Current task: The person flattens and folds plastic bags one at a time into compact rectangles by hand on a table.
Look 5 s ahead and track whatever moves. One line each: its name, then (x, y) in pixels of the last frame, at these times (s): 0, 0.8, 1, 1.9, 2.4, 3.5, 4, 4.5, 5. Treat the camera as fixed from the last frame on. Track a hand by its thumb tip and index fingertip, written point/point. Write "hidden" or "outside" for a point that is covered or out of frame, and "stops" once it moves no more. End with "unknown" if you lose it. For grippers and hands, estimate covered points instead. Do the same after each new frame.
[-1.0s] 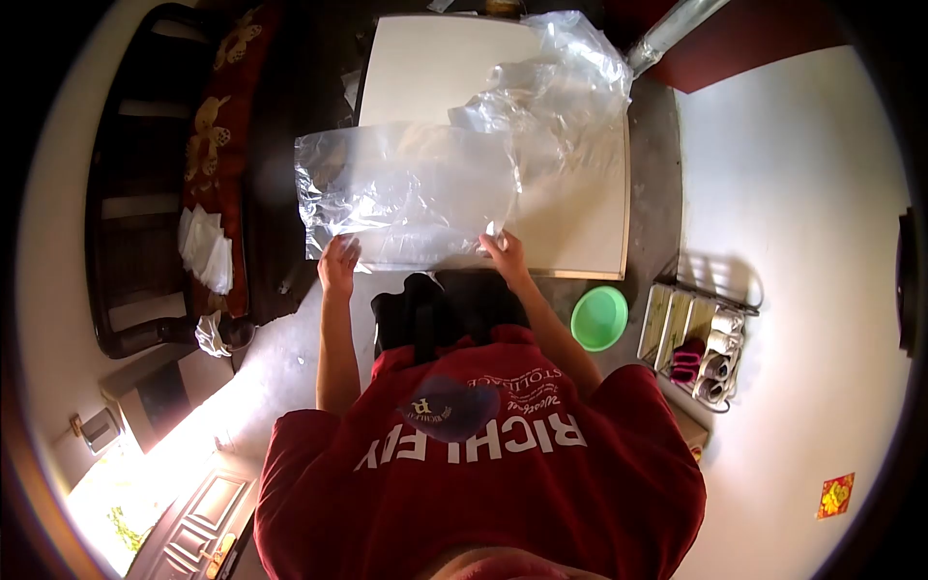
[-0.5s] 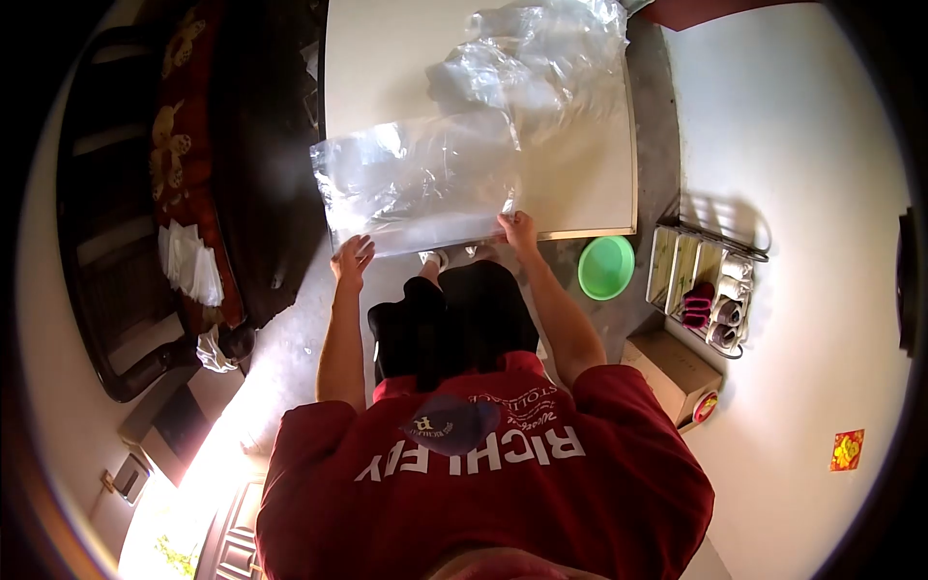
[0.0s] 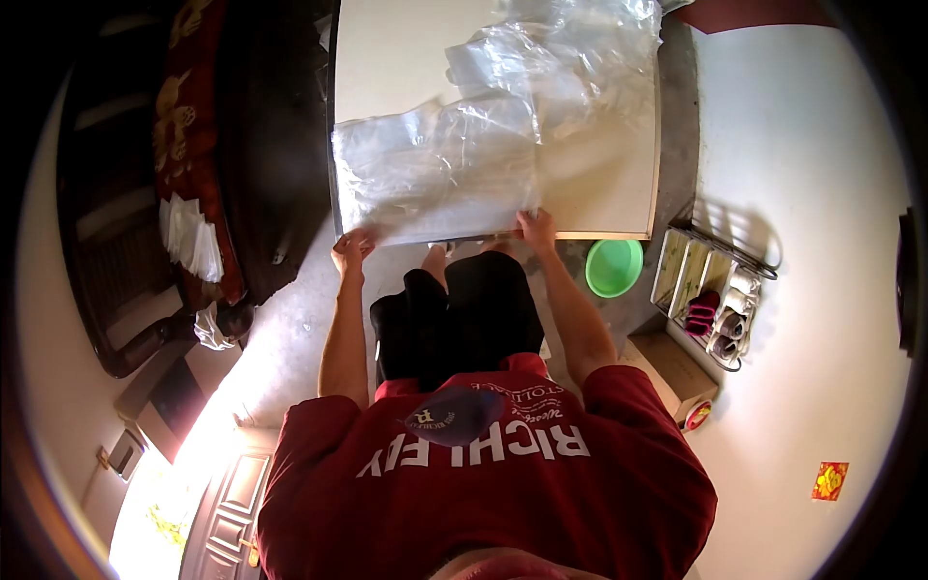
left hand: (358, 231)/(363, 230) (437, 172)/(434, 141) (398, 158)/(382, 132) (471, 186)/(456, 150) (435, 166)/(419, 139) (367, 228)/(358, 234) (357, 218)/(346, 211) (411, 184)/(390, 157) (389, 193)/(369, 169)
right hand: (519, 211)/(522, 217) (463, 182)/(468, 152) (476, 184)/(487, 155) (543, 117)/(547, 96) (489, 166)/(489, 138) (451, 217)/(438, 188) (443, 221)/(432, 191) (468, 214)/(463, 191) (496, 220)/(505, 192)

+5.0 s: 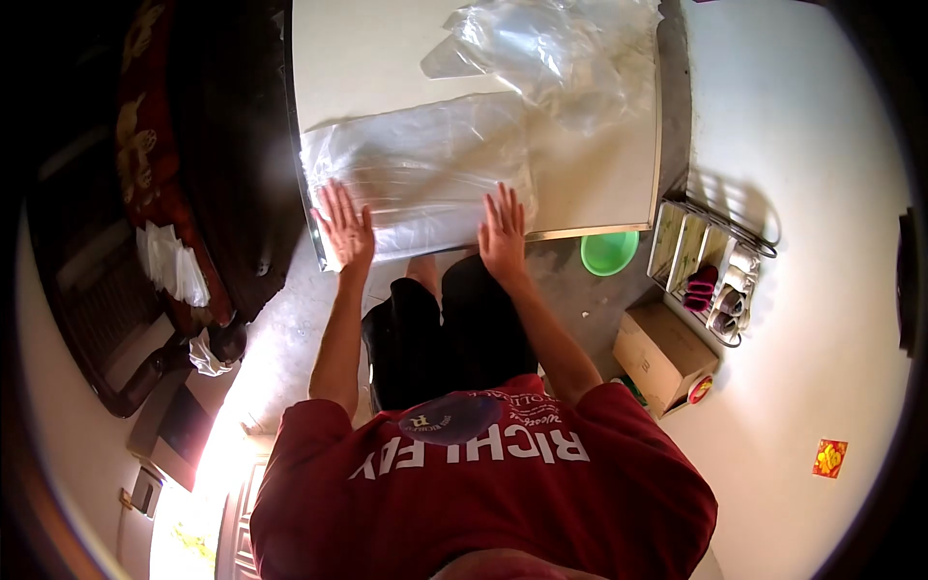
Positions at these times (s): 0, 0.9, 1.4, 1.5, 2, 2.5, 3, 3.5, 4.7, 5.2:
clear plastic bag: (419, 177) (417, 178) (418, 178) (418, 177) (417, 186) (422, 201) (416, 177) (411, 155) (413, 158) (398, 164)
left hand: (365, 204)/(340, 181) (345, 207)/(322, 187) (350, 238)/(336, 249) (342, 238)/(333, 250) (334, 251)/(339, 257) (338, 267)/(342, 271) (298, 215)/(305, 218) (301, 170)/(313, 172) (377, 188)/(360, 158) (432, 222)/(417, 189)
right hand: (483, 223)/(490, 193) (473, 149)/(477, 121) (512, 209)/(531, 204) (514, 207)/(530, 203) (516, 225)/(518, 234) (522, 234)/(523, 244) (527, 164)/(523, 171) (513, 122)/(504, 137) (502, 174)/(523, 179) (458, 181)/(465, 182)

